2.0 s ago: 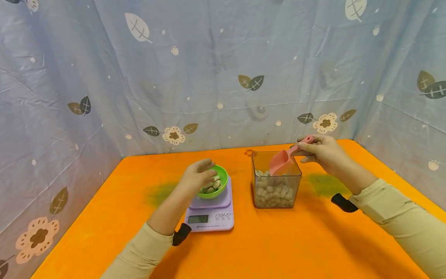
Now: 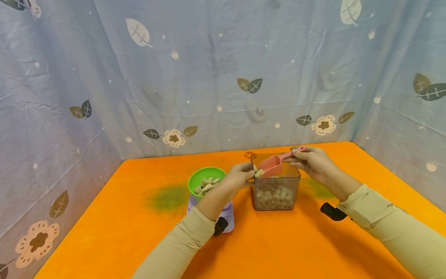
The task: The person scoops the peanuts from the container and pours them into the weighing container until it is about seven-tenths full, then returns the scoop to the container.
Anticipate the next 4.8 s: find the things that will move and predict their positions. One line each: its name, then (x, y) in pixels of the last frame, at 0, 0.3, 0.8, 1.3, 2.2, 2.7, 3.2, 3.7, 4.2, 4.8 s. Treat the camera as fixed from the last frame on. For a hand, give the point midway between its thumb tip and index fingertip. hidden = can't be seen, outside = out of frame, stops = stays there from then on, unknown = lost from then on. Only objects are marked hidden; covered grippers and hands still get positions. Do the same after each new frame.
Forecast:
pink plastic scoop: (275, 164) (278, 162) (275, 162) (271, 163) (269, 163) (272, 159) (270, 149) (250, 149) (225, 156) (283, 148)
scoopful of peanuts: hidden hidden hidden (261, 175) (261, 167) (260, 165) (259, 155) (238, 156) (208, 174) (208, 176)
left hand: (257, 169) (247, 169) (226, 166) (237, 170) (257, 168) (241, 167) (204, 164) (186, 176) (189, 183) (183, 182)
right hand: (293, 151) (300, 151) (291, 151) (282, 151) (284, 150) (293, 149) (295, 140) (272, 138) (237, 146) (303, 137)

